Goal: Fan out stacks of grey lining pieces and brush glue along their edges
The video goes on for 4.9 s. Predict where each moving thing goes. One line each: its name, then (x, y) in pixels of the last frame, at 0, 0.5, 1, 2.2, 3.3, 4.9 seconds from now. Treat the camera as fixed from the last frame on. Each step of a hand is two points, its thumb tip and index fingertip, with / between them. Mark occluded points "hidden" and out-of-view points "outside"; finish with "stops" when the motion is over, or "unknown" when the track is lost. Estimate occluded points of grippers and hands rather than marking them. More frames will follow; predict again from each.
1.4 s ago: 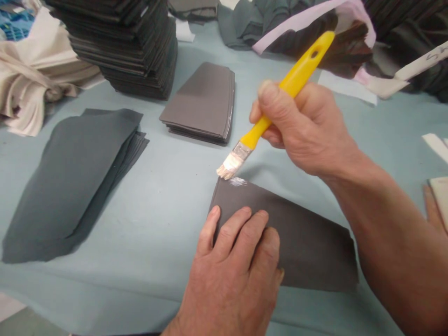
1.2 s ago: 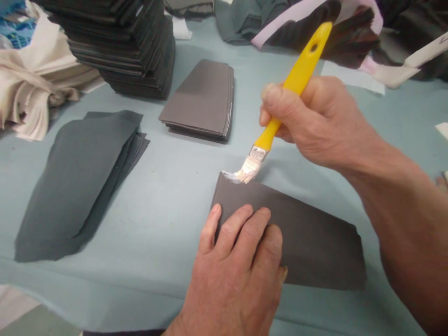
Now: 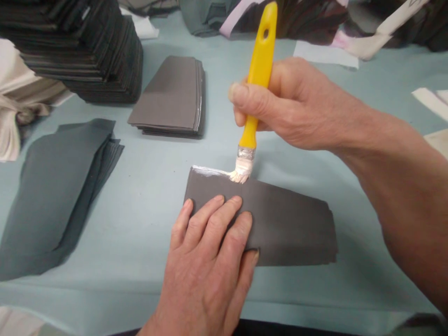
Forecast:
yellow-handled glue brush: (256, 98) (326, 106) (419, 130) (356, 96) hidden outside
left hand: (238, 246)/(250, 218) (238, 247)/(249, 218) (238, 244)/(248, 216) (247, 245)/(251, 218) (222, 235)/(239, 235) (218, 234)/(231, 235)
right hand: (207, 95)/(243, 130) (286, 107)/(287, 148) (362, 131)/(354, 166) (312, 73)/(302, 127) unknown

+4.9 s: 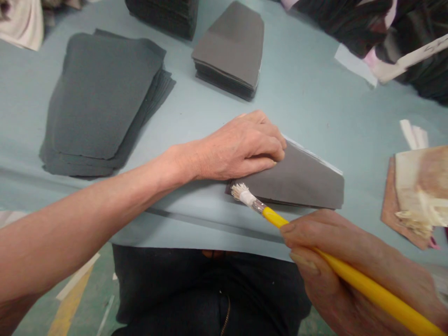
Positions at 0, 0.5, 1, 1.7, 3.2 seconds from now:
yellow-handled glue brush: (308, 245) (318, 252) (331, 263) (379, 260) hidden
left hand: (281, 165)/(278, 175) (282, 162)/(279, 172) (280, 163)/(281, 166) (278, 160)/(285, 163) (270, 158)/(282, 155)

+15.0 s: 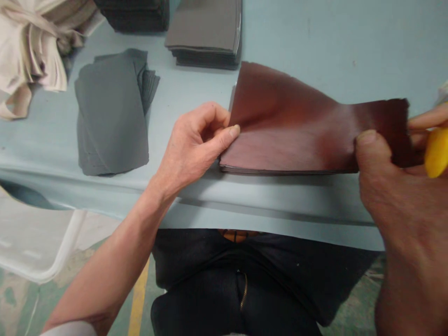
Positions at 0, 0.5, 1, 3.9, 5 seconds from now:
yellow-handled glue brush: (438, 134) (446, 123) (447, 122) (444, 109) (445, 123)
red-brown leather piece with grey back: (311, 129) (301, 127) (301, 128) (264, 129) (288, 133)
left hand: (247, 127)/(223, 137) (256, 129)/(221, 137) (256, 129)/(222, 139) (220, 127)/(211, 124) (244, 130)/(223, 137)

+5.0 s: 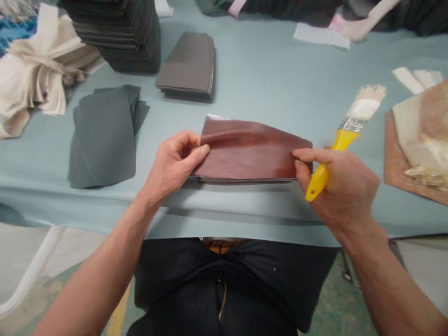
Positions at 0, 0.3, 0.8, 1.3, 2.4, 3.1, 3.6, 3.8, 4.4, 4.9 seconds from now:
yellow-handled glue brush: (342, 145) (341, 146) (345, 138) (308, 177) (283, 176) (250, 182) (286, 180) (286, 182) (290, 183) (269, 183)
left hand: (213, 149)/(199, 155) (210, 150)/(202, 149) (200, 141)/(197, 132) (253, 195)/(265, 166) (244, 206)/(249, 161) (230, 196)/(230, 158) (230, 197)/(229, 156) (231, 196)/(234, 157) (236, 194)/(225, 153) (247, 191)/(237, 155)
right hand: (299, 162)/(294, 159) (289, 164)/(295, 156) (289, 163)/(301, 154) (270, 190)/(271, 187) (260, 186)/(258, 183) (240, 195)/(232, 190) (263, 192)/(261, 185) (263, 191)/(262, 185) (265, 191)/(264, 187) (247, 193)/(246, 189)

